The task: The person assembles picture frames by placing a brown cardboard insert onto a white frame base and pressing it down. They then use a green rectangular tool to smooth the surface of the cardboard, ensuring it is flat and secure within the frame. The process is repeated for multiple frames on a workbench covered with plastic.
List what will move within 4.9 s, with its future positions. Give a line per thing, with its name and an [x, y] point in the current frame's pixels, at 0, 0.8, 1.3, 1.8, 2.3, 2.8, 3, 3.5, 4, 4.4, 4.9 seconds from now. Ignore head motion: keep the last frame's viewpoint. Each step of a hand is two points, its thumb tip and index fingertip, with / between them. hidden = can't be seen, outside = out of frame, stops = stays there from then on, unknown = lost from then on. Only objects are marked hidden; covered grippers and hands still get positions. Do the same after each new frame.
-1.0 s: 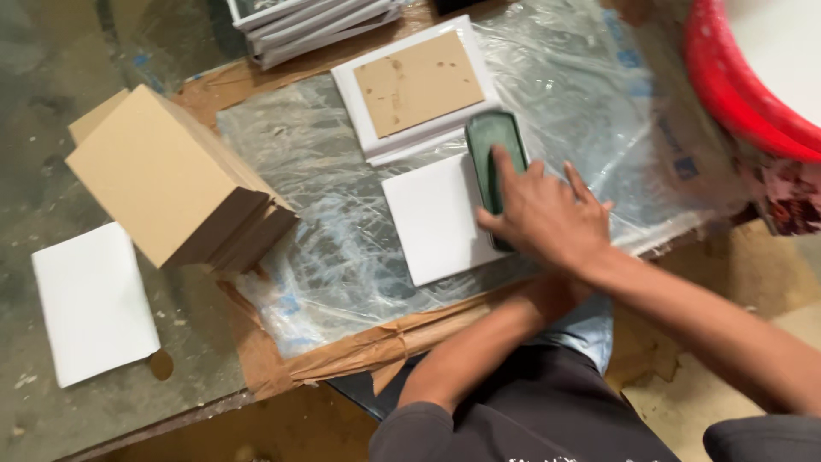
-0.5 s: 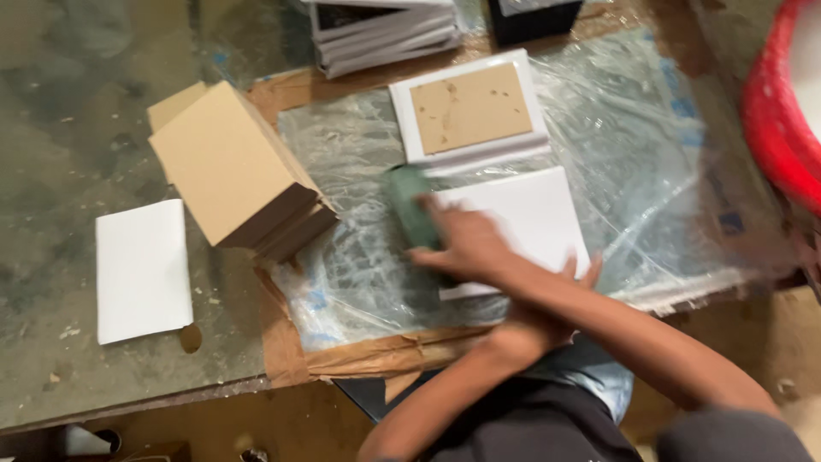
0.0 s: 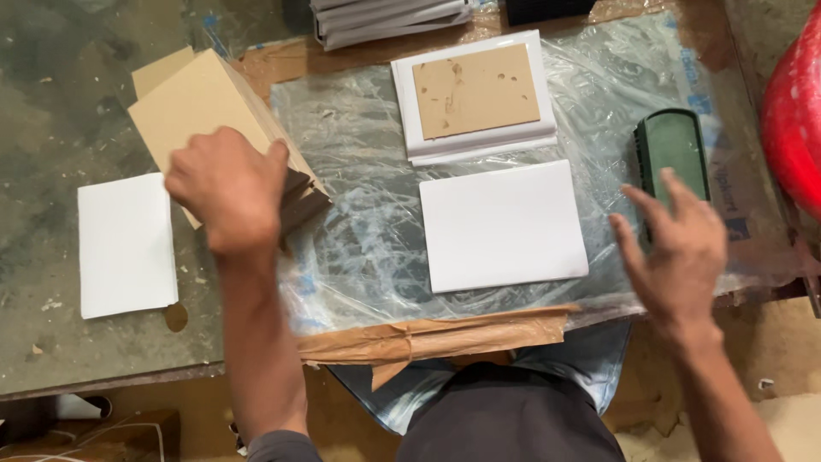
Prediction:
green rectangular brush: [675, 173] [675, 173] [675, 173] [675, 173] [675, 173] [675, 173] [675, 173] [674, 175] [658, 158] [685, 176] [616, 209]
brown cardboard insert: [205, 131] [503, 230] [505, 233] [514, 227] [514, 227] [521, 212] [494, 111] [476, 95] stops
white paper sheet: [503, 226] [503, 226] [503, 226] [503, 226] [519, 220] [528, 206] [496, 109] [476, 96] stops
left hand: [283, 143]/[234, 162] [465, 289]/[480, 251] [471, 278]/[480, 249] [458, 221]/[432, 190] [441, 207]/[432, 207] [476, 245]/[450, 189] [444, 156]/[411, 107] [450, 180]/[425, 125] [444, 271]/[431, 200] [443, 267]/[428, 209] [442, 266]/[428, 213]
right hand: [612, 221]/[629, 195] [565, 260]/[564, 232] [563, 254]/[562, 233] [512, 256]/[513, 219] [513, 255]/[516, 216] [523, 241]/[541, 199] [574, 225]/[589, 187] [647, 205]/[689, 173] [615, 164]/[669, 146] [641, 209]/[679, 165] [576, 230]/[611, 180]

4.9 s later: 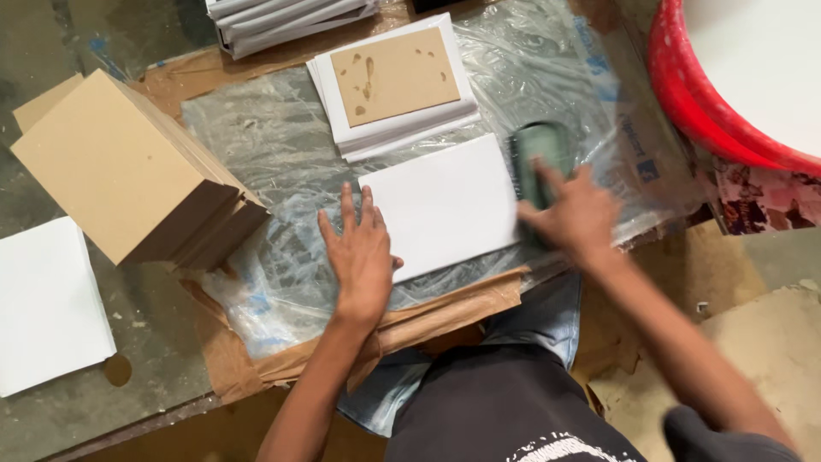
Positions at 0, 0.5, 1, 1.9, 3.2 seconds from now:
green rectangular brush: [544, 184] [395, 240] [591, 149] stops
brown cardboard insert: [106, 166] [106, 166] [106, 166] [437, 240] [441, 239]
left hand: [394, 269]/[371, 219] [563, 253]/[537, 212] [186, 230]/[109, 255] [408, 301]/[419, 261] [391, 243]/[356, 214]
right hand: [513, 210]/[535, 157] [389, 272]/[399, 200] [594, 167]/[618, 132] [501, 258]/[496, 232] [440, 268]/[433, 232]

